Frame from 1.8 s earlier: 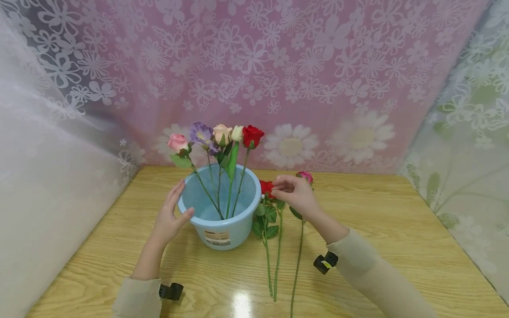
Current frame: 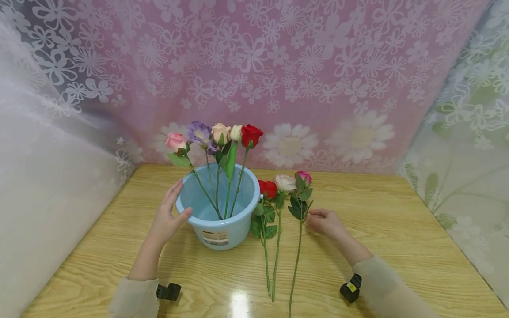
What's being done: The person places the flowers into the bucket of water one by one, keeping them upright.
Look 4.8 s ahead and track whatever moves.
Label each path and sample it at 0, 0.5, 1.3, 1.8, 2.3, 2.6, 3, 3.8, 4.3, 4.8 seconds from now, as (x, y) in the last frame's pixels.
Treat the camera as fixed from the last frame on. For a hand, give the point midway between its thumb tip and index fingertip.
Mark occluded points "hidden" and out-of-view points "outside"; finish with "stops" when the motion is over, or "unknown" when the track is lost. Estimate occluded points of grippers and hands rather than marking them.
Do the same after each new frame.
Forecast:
long-stemmed magenta rose: (301, 221) (301, 221) (298, 222) (297, 222) (298, 222) (299, 222) (300, 222) (308, 207) (307, 200) (305, 186)
right hand: (314, 215) (311, 219) (303, 223) (299, 225) (300, 226) (302, 225) (305, 222) (312, 210) (311, 200) (308, 190)

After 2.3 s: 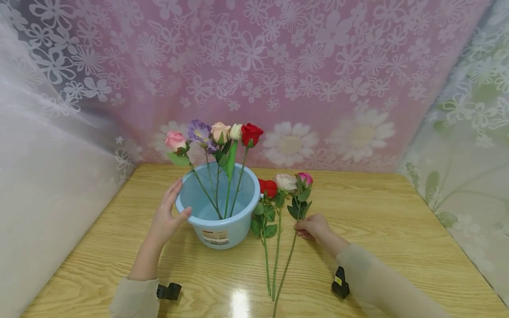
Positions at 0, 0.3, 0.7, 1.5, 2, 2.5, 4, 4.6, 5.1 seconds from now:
long-stemmed magenta rose: (298, 221) (299, 221) (300, 221) (308, 206) (308, 199) (305, 185) (322, 133) (330, 118) (305, 132)
right hand: (300, 226) (302, 224) (305, 222) (312, 209) (312, 199) (308, 189) (321, 138) (326, 122) (302, 135)

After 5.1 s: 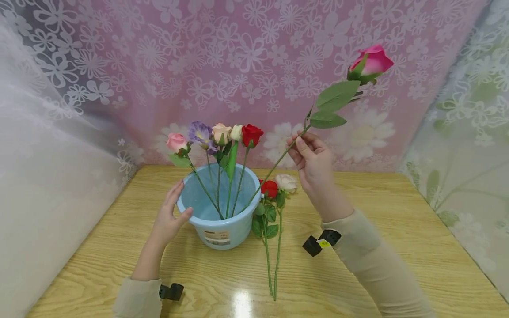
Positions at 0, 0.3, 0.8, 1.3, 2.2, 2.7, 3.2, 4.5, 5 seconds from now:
long-stemmed magenta rose: (305, 132) (285, 144) (266, 157) (265, 160) (270, 159) (260, 154) stops
right hand: (302, 135) (285, 146) (266, 164) (265, 166) (270, 165) (275, 169) (285, 178) (291, 218) (290, 222)

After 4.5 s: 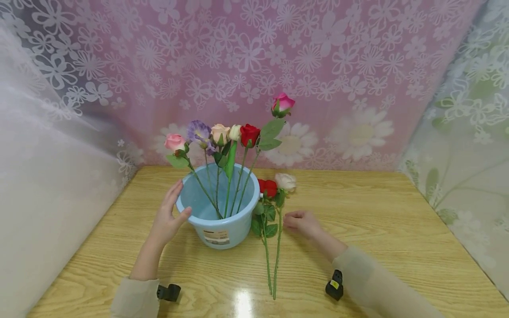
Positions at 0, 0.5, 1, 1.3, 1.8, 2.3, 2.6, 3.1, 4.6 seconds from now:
white rose: (280, 226) (280, 226) (280, 226) (279, 226) (279, 226) (280, 225) (283, 225) (291, 217) (300, 164)
right hand: (291, 217) (289, 221) (286, 222) (284, 223) (283, 224) (285, 223) (289, 221) (296, 214) (301, 177)

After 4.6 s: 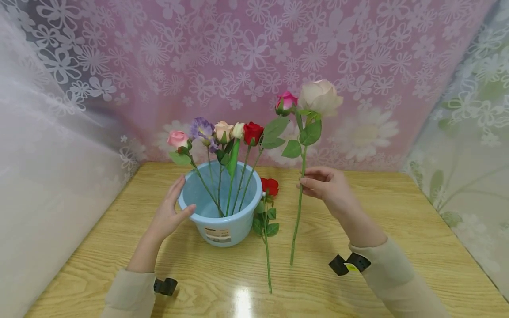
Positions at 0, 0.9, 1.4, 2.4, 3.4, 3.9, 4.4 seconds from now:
white rose: (304, 163) (286, 121) (263, 128) (238, 158) stops
right hand: (305, 177) (285, 127) (263, 135) (242, 180) (241, 180) (252, 178) (268, 182)

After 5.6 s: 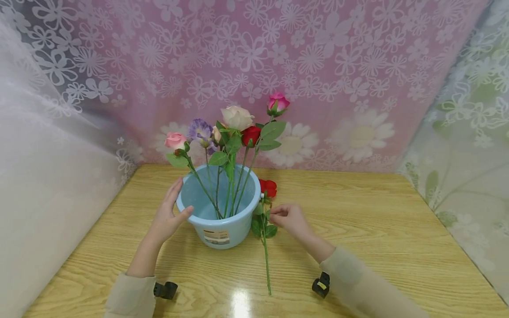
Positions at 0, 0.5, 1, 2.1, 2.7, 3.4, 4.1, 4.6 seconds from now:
open red rose: (264, 229) (264, 229) (264, 229) (262, 230) (263, 230) (271, 226) (286, 207) (296, 187)
right hand: (275, 215) (275, 228) (274, 234) (267, 238) (266, 241) (275, 231) (289, 220) (295, 207)

